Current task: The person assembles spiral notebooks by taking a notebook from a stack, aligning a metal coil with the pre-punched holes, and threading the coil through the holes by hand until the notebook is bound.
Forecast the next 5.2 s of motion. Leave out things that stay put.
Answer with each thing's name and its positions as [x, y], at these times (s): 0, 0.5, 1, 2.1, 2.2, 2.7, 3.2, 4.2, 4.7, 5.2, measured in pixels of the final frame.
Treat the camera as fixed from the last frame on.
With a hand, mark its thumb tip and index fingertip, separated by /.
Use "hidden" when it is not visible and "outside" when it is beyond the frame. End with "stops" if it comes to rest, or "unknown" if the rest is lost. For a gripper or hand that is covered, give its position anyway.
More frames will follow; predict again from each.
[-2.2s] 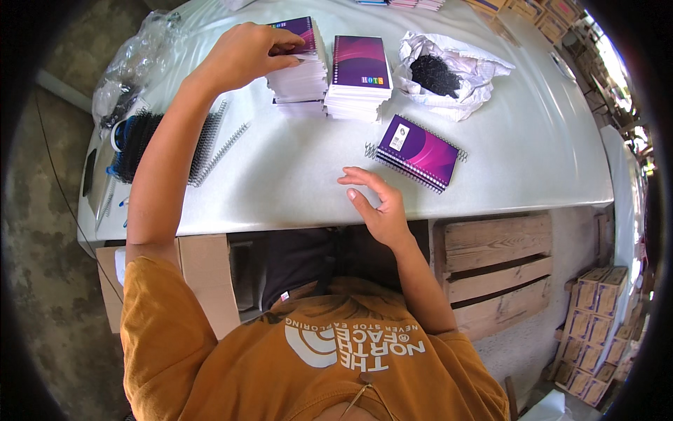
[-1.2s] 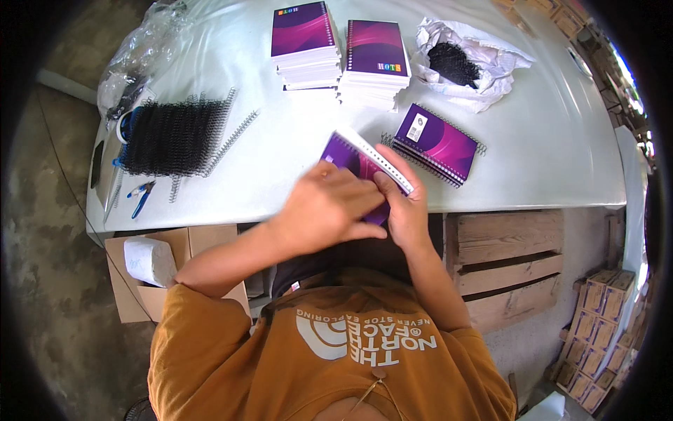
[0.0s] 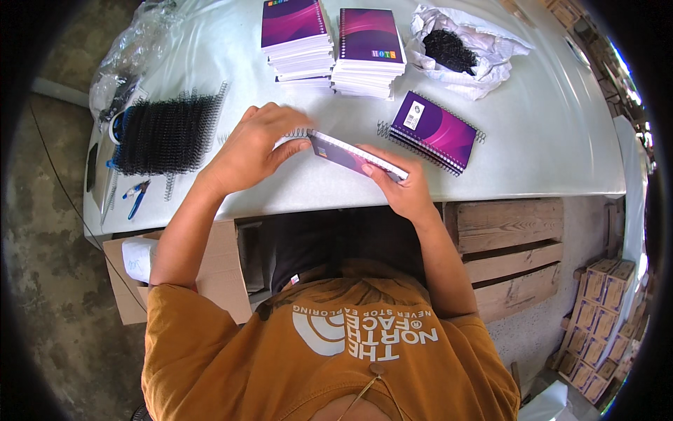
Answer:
purple notebook: [355, 158] [329, 192] [331, 202] [315, 171] [320, 171] [335, 176] [336, 178] [439, 128] stops
purple notebook: [292, 20] [292, 20] [292, 20] [292, 20] [292, 20] [292, 20] [292, 20] [292, 20] [298, 10] [364, 143]
black metal spiral coil: [276, 135] [261, 157] [270, 171] [306, 161] [304, 157] [305, 168] [306, 170] [454, 112] stops
left hand: [303, 149]/[305, 128] [325, 209]/[289, 142] [339, 239]/[315, 188] [352, 250]/[346, 194] [354, 234]/[350, 189] [346, 187]/[353, 166] [350, 188]/[358, 170] [303, 47]/[300, 23] [298, 40]/[302, 23] [367, 176]/[377, 159]
right hand: [365, 171]/[358, 150] [346, 197]/[333, 179] [347, 200]/[331, 183] [329, 189]/[323, 162] [333, 186]/[327, 162] [332, 181]/[325, 171] [335, 187]/[326, 178] [484, 176]/[511, 153] [456, 169]/[486, 137] [405, 166]/[387, 132]

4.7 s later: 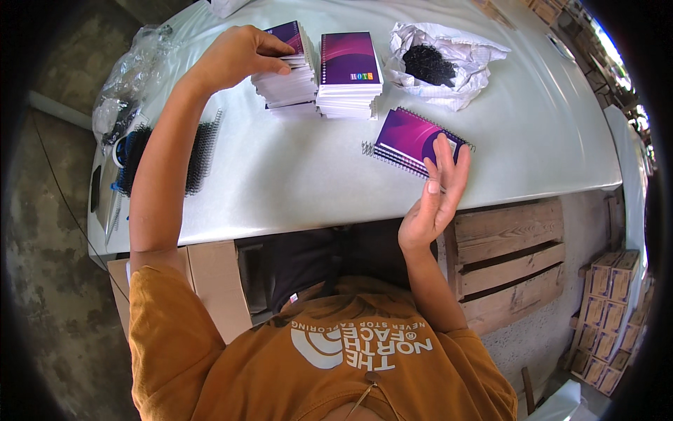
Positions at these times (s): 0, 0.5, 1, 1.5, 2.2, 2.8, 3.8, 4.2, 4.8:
purple notebook: [282, 40] [347, 162] [341, 177] [350, 170] [349, 176] [326, 201] [324, 219] [321, 198] [324, 186]
black metal spiral coil: hidden hidden [223, 132] [293, 159] [280, 148] [270, 169] [294, 199] [300, 183] [301, 179]
left hand: [284, 69]/[288, 52] [353, 193]/[360, 177] [227, 133]/[217, 133] [293, 157]/[292, 173] [292, 151]/[291, 151] [325, 228]/[291, 169] [334, 244]/[278, 163] [350, 274]/[343, 209] [344, 205]/[358, 185]
right hand: [436, 179]/[464, 145] [387, 181]/[371, 150] [355, 185]/[345, 165] [362, 179]/[356, 159] [360, 185]/[351, 165] [338, 210]/[329, 190] [324, 218]/[311, 200] [327, 212]/[319, 184] [330, 203]/[324, 188]

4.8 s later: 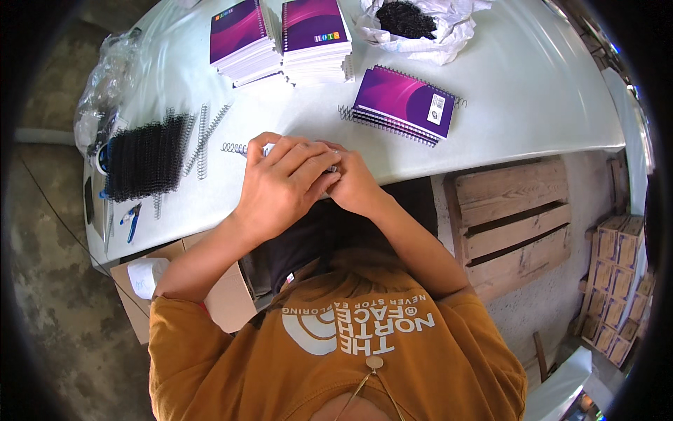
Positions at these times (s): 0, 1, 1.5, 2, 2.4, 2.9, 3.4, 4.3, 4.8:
purple notebook: [300, 160] [337, 169] [405, 95] [409, 90] stops
purple notebook: [237, 29] [237, 29] [237, 29] [237, 29] [237, 29] [240, 21] [226, 10] [330, 140] [332, 137]
black metal spiral coil: [276, 156] [333, 150] [396, 115] [401, 107] stops
black metal spiral coil: [202, 142] [202, 142] [202, 142] [202, 142] [202, 142] [202, 142] [202, 142] [181, 122] [267, 134]
left hand: [324, 177]/[335, 154] [349, 159]/[349, 127] [371, 118]/[359, 90] [372, 113]/[358, 81] [239, 50]/[235, 36] [237, 52]/[242, 26] [216, 35]/[224, 9] [191, 120]/[184, 120] [273, 132]/[271, 139]
right hand: [311, 177]/[304, 161] [345, 168]/[351, 145] [423, 137]/[445, 110] [424, 133]/[452, 108] [409, 147]/[440, 116] [355, 153]/[363, 118] [357, 155]/[365, 118] [341, 145]/[336, 130] [346, 144]/[333, 124]

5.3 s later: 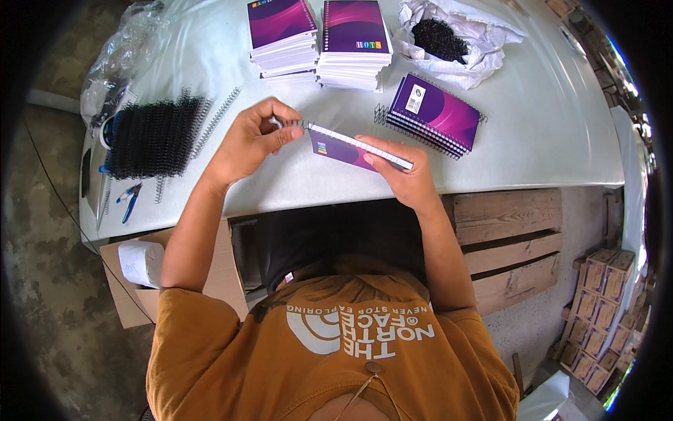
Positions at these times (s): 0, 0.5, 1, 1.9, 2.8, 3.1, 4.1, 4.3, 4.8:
purple notebook: [356, 152] [340, 160] [332, 174] [316, 201] [301, 163] [318, 164] [440, 108] stops
black metal spiral coil: [286, 124] [276, 133] [256, 148] [247, 171] [296, 155] [299, 156] [451, 90] stops
left hand: [300, 126]/[296, 131] [292, 151]/[300, 124] [318, 188]/[301, 128] [323, 241]/[279, 159] [351, 239]/[337, 179] [345, 188]/[353, 168] [422, 127]/[431, 98] [306, 47]/[302, 11] [283, 44]/[290, 15]
right hand: [366, 159]/[358, 139] [353, 169]/[345, 151] [344, 177]/[335, 158] [328, 193]/[314, 178] [317, 190]/[332, 129] [324, 181]/[351, 116] [500, 157]/[500, 134] [489, 170]/[513, 152] [367, 151]/[376, 121]

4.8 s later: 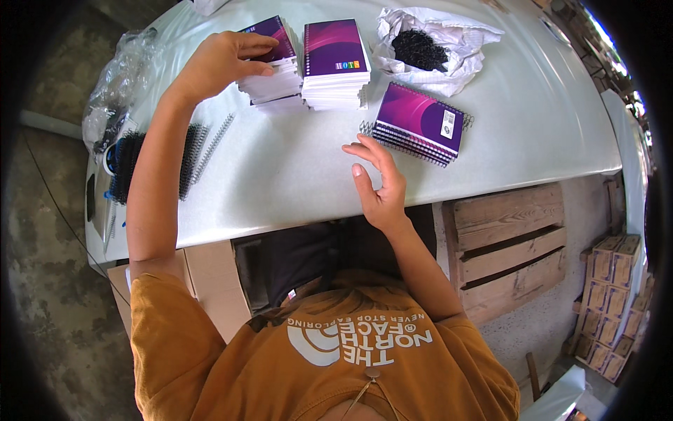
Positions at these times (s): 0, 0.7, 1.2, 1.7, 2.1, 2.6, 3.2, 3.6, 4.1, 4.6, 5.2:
purple notebook: [267, 40] [263, 31] [336, 165] [338, 167] [336, 163] [329, 175] [311, 213] [314, 216] [318, 207] [318, 178] [381, 176]
black metal spiral coil: [212, 148] [212, 148] [212, 148] [218, 130] [271, 151] [264, 157] [254, 193] [252, 178] [285, 191] [295, 171] [345, 173]
left hand: [269, 71]/[273, 42] [249, 46]/[260, 25] [290, 172]/[279, 139] [226, 125]/[226, 126] [278, 146]/[277, 163] [296, 174]/[291, 126] [306, 231]/[249, 169] [325, 248]/[284, 176] [347, 255]/[332, 199] [338, 196]/[347, 178] [393, 184]/[395, 154]
right hand: [355, 168]/[361, 138] [353, 165]/[362, 134] [352, 172]/[346, 156] [350, 173]/[339, 153] [351, 169]/[341, 150] [340, 181]/[331, 163] [321, 211]/[301, 198] [318, 213]/[302, 187] [316, 213]/[319, 158] [322, 194]/[345, 129] [381, 181]/[399, 139]

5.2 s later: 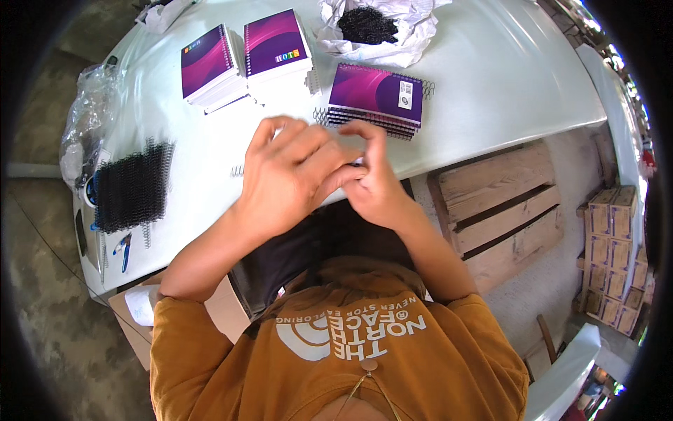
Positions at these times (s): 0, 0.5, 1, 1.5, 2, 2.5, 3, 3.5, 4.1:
purple notebook: [331, 163] [381, 90] [370, 94] stops
purple notebook: [206, 60] [206, 60] [206, 60] [209, 52] [208, 49] [201, 49] [206, 51] [204, 51] [154, 59]
black metal spiral coil: [294, 166] [374, 108] [362, 113] stops
left hand: [348, 168]/[343, 137] [353, 115]/[333, 89] [219, 83]/[213, 57] [212, 84]/[215, 57] [207, 71]/[214, 51] [203, 69]/[208, 51] [208, 71]/[215, 53] [209, 72]/[213, 53] [146, 86]/[135, 71]
right hand: [341, 167]/[350, 121] [404, 127]/[424, 98] [389, 143]/[418, 108] [301, 196]/[287, 171] [368, 385]/[355, 388] [370, 398]/[363, 405] [380, 379]/[345, 379] [352, 387]/[331, 385] outside

